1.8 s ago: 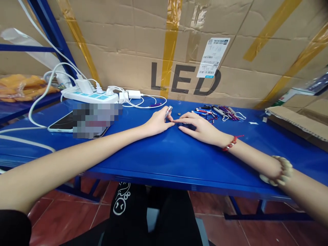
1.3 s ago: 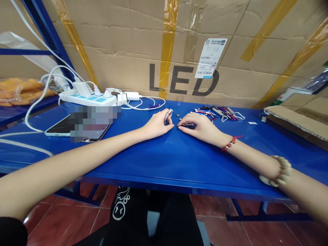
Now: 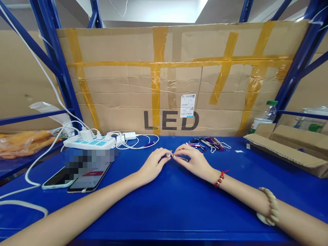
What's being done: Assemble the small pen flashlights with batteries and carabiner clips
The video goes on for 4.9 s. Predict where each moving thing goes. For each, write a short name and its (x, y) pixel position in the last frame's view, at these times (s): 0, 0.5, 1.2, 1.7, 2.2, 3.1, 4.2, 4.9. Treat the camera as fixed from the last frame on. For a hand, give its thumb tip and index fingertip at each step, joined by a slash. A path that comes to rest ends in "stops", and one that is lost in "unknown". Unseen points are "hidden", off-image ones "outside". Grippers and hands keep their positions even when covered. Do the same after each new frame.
silver pen flashlight: (167, 155) (168, 159) (163, 154) (149, 144) (168, 159) (167, 155) (163, 153) (164, 154)
left hand: (170, 156)/(174, 158) (172, 161)/(175, 164) (168, 154)/(169, 157) (153, 141)/(156, 143) (173, 161)/(172, 165) (171, 156)/(171, 159) (169, 153)/(170, 155) (170, 154)/(172, 157)
right hand: (175, 158)/(173, 158) (175, 163)/(171, 164) (175, 165)/(169, 158) (174, 167)/(173, 166) (178, 154)/(176, 152) (210, 128)/(203, 127) (180, 165)/(174, 161) (178, 165)/(173, 165)

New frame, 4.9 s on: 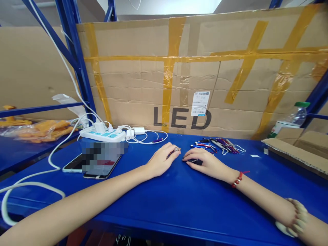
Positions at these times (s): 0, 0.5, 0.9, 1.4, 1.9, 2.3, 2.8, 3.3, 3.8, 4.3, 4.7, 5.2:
silver pen flashlight: (173, 151) (175, 152) (177, 155) (177, 153) (181, 155) (179, 156) (181, 157) (182, 159) (181, 158) (178, 153) (177, 148) (174, 146)
button battery: hidden hidden (187, 160) (183, 153) (185, 156) (185, 155) (187, 156) (186, 160) hidden hidden hidden hidden
left hand: (179, 151)/(181, 155) (180, 153)/(180, 159) (182, 157)/(182, 160) (181, 157)/(183, 152) (181, 158)/(187, 155) (181, 158)/(186, 156) (181, 158)/(186, 160) (181, 161)/(187, 160) (180, 159)/(185, 158) (179, 154)/(183, 154) (177, 150)/(179, 151) (174, 146)/(173, 156)
right hand: (187, 163)/(182, 163) (188, 160)/(183, 155) (186, 164)/(189, 161) (187, 154)/(183, 152) (185, 158)/(186, 159) (187, 159)/(184, 159) (191, 157)/(186, 162) (188, 159)/(187, 165) (183, 160)/(187, 163) (185, 157)/(182, 150) (189, 162)/(187, 161) (193, 158)/(192, 161)

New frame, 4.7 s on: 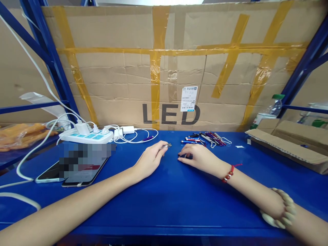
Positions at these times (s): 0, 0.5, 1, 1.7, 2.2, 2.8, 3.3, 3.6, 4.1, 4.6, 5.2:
silver pen flashlight: (166, 146) (163, 144) (161, 148) (163, 149) (165, 151) (165, 149) (169, 152) (168, 151) (168, 154) (208, 126) (216, 135)
silver carabiner with end cap: (181, 156) (182, 154) (177, 153) (171, 155) (171, 160) (172, 152) (172, 147) (172, 146) (178, 152) (216, 127) hidden
left hand: (166, 147)/(169, 149) (163, 144)/(162, 154) (169, 150)/(162, 152) (168, 153)/(164, 155) (170, 153)/(165, 157) (170, 150)/(165, 157) (172, 156)/(172, 156) (171, 154)/(170, 156) (172, 155)/(171, 153) (163, 146)/(162, 138) (157, 152)/(159, 151)
right hand: (179, 158)/(177, 157) (183, 154)/(182, 157) (177, 156)/(175, 153) (173, 158)/(171, 157) (171, 160)/(169, 158) (174, 155)/(172, 157) (175, 150)/(169, 148) (174, 151)/(169, 151) (172, 155)/(168, 139) (214, 127)/(211, 124) (220, 137)/(217, 137)

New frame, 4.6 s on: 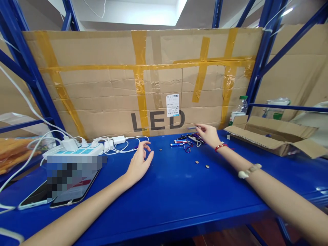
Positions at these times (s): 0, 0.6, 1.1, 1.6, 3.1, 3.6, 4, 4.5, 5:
silver pen flashlight: (192, 128) (201, 135) hidden hidden hidden hidden hidden hidden hidden
purple pen flashlight: (139, 145) (139, 145) hidden hidden (150, 149) (147, 152) stops
button battery: (197, 162) (197, 162) (197, 162) (197, 162) (197, 162) (197, 162) (187, 161) (174, 159) (171, 159)
left hand: (152, 151)/(151, 144) (148, 158)/(150, 157) (148, 152)/(152, 148) (143, 150)/(144, 151) (149, 152)/(150, 149) (151, 153)/(150, 155) (154, 158)/(150, 158) stops
right hand: (197, 128)/(194, 126) (204, 137)/(202, 137) (168, 154)/(163, 152) (167, 161)/(162, 151) (167, 157)/(163, 151) (181, 143)/(193, 154) (181, 165)/(187, 163) (174, 156)/(179, 153) (193, 157)/(198, 158)

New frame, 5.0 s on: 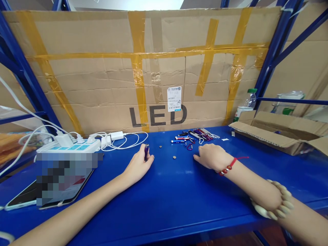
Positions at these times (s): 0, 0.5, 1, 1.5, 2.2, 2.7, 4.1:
purple pen flashlight: (146, 152) (146, 151) (147, 152) (147, 152) (149, 151) (153, 155) (150, 152)
left hand: (153, 155)/(149, 155) (153, 155)/(149, 155) (153, 154)/(149, 156) (153, 154)/(149, 156) (153, 150)/(151, 157) (159, 156)/(158, 158) (156, 152)/(155, 149)
right hand: (195, 155)/(200, 157) (184, 158)/(187, 155) (192, 160)/(188, 154) (176, 159)/(172, 157) (173, 155)/(173, 156) (167, 155)/(166, 156) (163, 146)/(163, 148)

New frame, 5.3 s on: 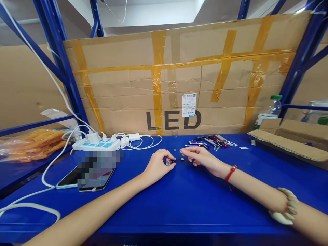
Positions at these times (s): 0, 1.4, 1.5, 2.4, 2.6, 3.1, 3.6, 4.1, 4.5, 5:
purple pen flashlight: (171, 161) (176, 157) (176, 158) (175, 161) (171, 157) (171, 157) (170, 156) (170, 156) (173, 157) (174, 158)
left hand: (173, 164)/(176, 162) (178, 159)/(177, 161) (179, 160)/(177, 161) (179, 161)/(179, 163) (177, 156)/(174, 160) (176, 157)/(174, 161) (175, 155)/(172, 161) (176, 156)/(173, 161) (177, 158)/(177, 159) (177, 160)/(178, 161)
right hand: (181, 151)/(180, 155) (180, 154)/(181, 158) (180, 155)/(180, 158) (181, 159)/(181, 160) (183, 156)/(181, 149) (184, 162)/(178, 161) (184, 164)/(183, 161) (184, 160)/(183, 161) (182, 156)/(182, 156) (181, 158)/(178, 158)

